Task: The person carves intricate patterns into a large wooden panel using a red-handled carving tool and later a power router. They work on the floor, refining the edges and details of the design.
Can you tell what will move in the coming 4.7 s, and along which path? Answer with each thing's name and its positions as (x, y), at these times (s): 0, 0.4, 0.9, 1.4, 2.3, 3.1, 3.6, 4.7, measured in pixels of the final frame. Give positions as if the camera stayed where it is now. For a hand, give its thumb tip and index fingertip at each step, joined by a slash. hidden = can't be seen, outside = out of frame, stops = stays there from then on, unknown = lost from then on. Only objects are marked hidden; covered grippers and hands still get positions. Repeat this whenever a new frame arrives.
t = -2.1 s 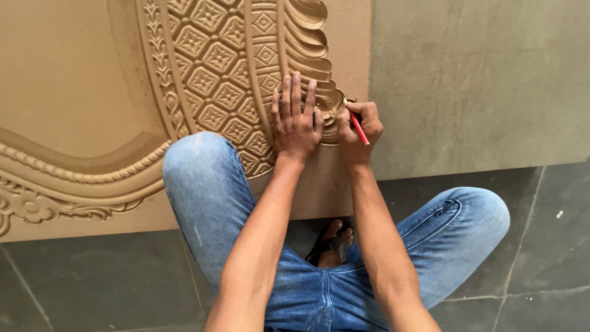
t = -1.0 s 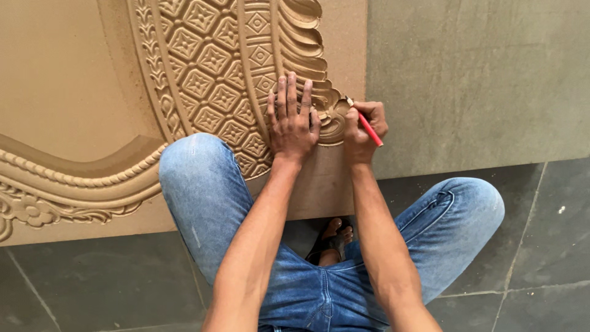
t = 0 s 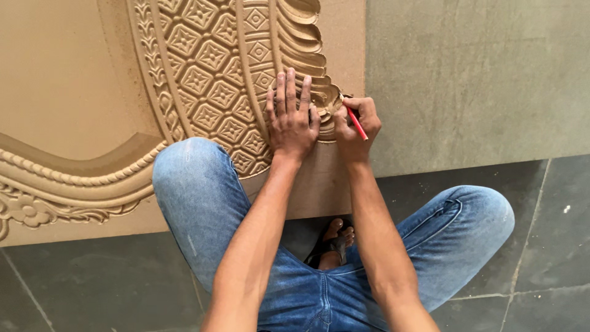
red pencil-like marking tool: (356, 121) (358, 125) (355, 125) (362, 119) (360, 119) (371, 104) (363, 107) (360, 108)
left hand: (312, 107)/(306, 74) (311, 108)/(305, 77) (311, 109)/(305, 78) (313, 112)/(303, 79) (315, 116)/(293, 82) (316, 113)/(298, 80) stops

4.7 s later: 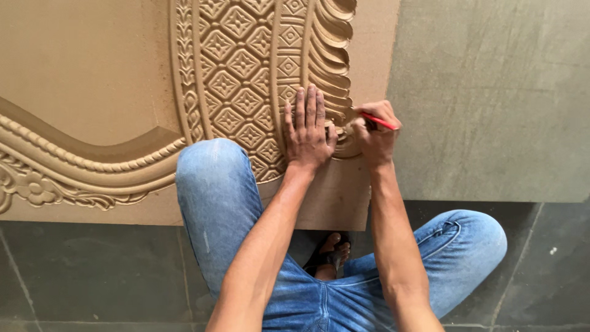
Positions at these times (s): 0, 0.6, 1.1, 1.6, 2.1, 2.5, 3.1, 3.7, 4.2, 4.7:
red pencil-like marking tool: (376, 120) (384, 116) (382, 119) (369, 126) (361, 136) (359, 142) (358, 146) (358, 145) (363, 142) (371, 133)
left hand: (330, 124)/(317, 90) (331, 124)/(318, 90) (332, 126)/(319, 92) (333, 123)/(320, 89) (334, 118)/(337, 63) (331, 130)/(337, 71) (330, 134)/(335, 74) (329, 134)/(334, 74) (336, 125)/(333, 74) (338, 120)/(331, 70)
right hand: (363, 118)/(361, 110) (367, 114)/(364, 108) (366, 116)/(363, 110) (359, 106)/(361, 105) (357, 113)/(362, 113) (358, 121)/(360, 121) (356, 126)/(359, 127) (356, 126)/(359, 127) (356, 126)/(359, 120) (361, 120)/(362, 113)

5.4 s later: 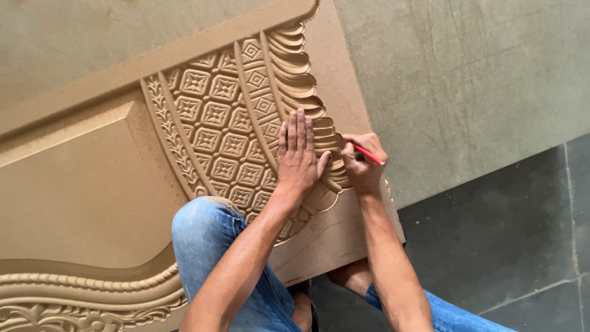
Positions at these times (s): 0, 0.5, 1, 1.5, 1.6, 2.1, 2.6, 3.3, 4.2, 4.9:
red pencil-like marking tool: (364, 152) (369, 143) (365, 142) (362, 140) (363, 137) (364, 136) (364, 132) (359, 134) (368, 132) (354, 166)
left hand: (331, 152)/(306, 114) (327, 151)/(304, 115) (316, 151)/(300, 119) (316, 150)/(298, 120) (316, 150)/(298, 120) (315, 149)/(299, 120) (315, 150)/(299, 120) (314, 148)/(297, 118) (316, 149)/(299, 119) (325, 163)/(308, 120)
right hand: (351, 143)/(348, 137) (353, 139)/(352, 134) (351, 139)/(347, 133) (350, 138)/(344, 132) (349, 137)/(344, 132) (348, 136)/(343, 132) (349, 135)/(342, 131) (345, 136)/(337, 132) (349, 131)/(347, 129) (342, 149)/(345, 147)

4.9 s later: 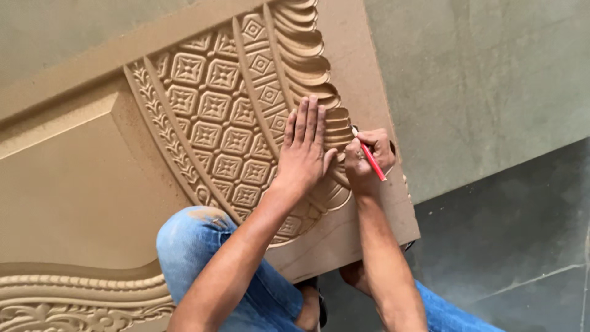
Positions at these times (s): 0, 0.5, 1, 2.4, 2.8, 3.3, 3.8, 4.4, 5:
red pencil-like marking tool: (371, 158) (367, 157) (368, 158) (374, 152) (370, 150) (364, 141) (362, 140) (366, 138) (373, 135)
left hand: (337, 152)/(319, 106) (336, 151)/(318, 106) (337, 150)/(319, 106) (335, 144)/(312, 105) (332, 142)/(313, 103) (329, 136)/(311, 98) (328, 134)/(310, 97) (329, 136)/(310, 98) (331, 140)/(311, 101)
right hand: (357, 139)/(361, 136) (355, 137)/(359, 137) (356, 139)/(360, 137) (358, 134)/(360, 132) (355, 131)/(356, 129) (350, 127)/(353, 125) (349, 126)/(352, 121) (351, 126)/(353, 122) (354, 125)/(356, 122)

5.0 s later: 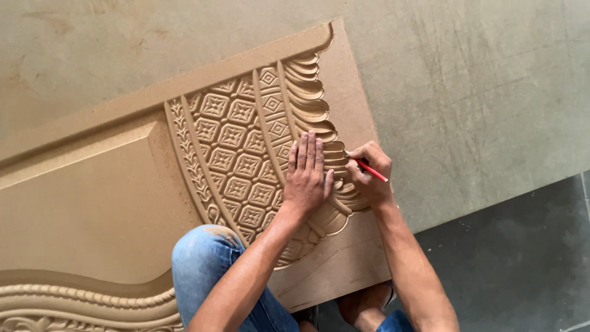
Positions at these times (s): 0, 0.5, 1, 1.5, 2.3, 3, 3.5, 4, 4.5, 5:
left hand: (332, 173)/(315, 139) (333, 173)/(316, 139) (334, 174)/(317, 141) (335, 176)/(318, 142) (335, 176)/(318, 143) (335, 176)/(318, 142) (334, 177)/(317, 143) (334, 176)/(318, 142) (332, 178)/(334, 162) (333, 181)/(334, 163)

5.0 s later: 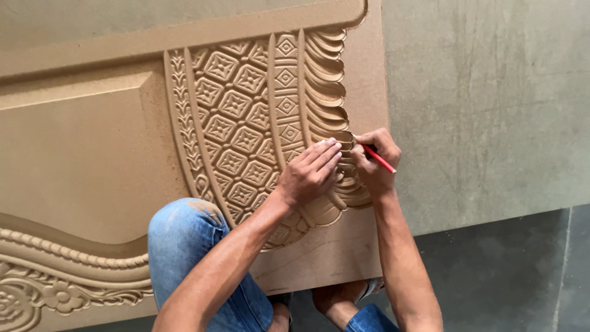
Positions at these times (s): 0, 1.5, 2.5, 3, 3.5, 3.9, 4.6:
red pencil-like marking tool: (377, 157) (380, 143) (373, 138) (372, 140) (370, 140) (371, 139) (380, 125)
right hand: (361, 144)/(362, 140) (361, 136)/(359, 131) (355, 136)/(351, 132) (354, 138)/(351, 133) (352, 138)/(347, 132) (353, 139)/(347, 133) (361, 128)/(354, 125)

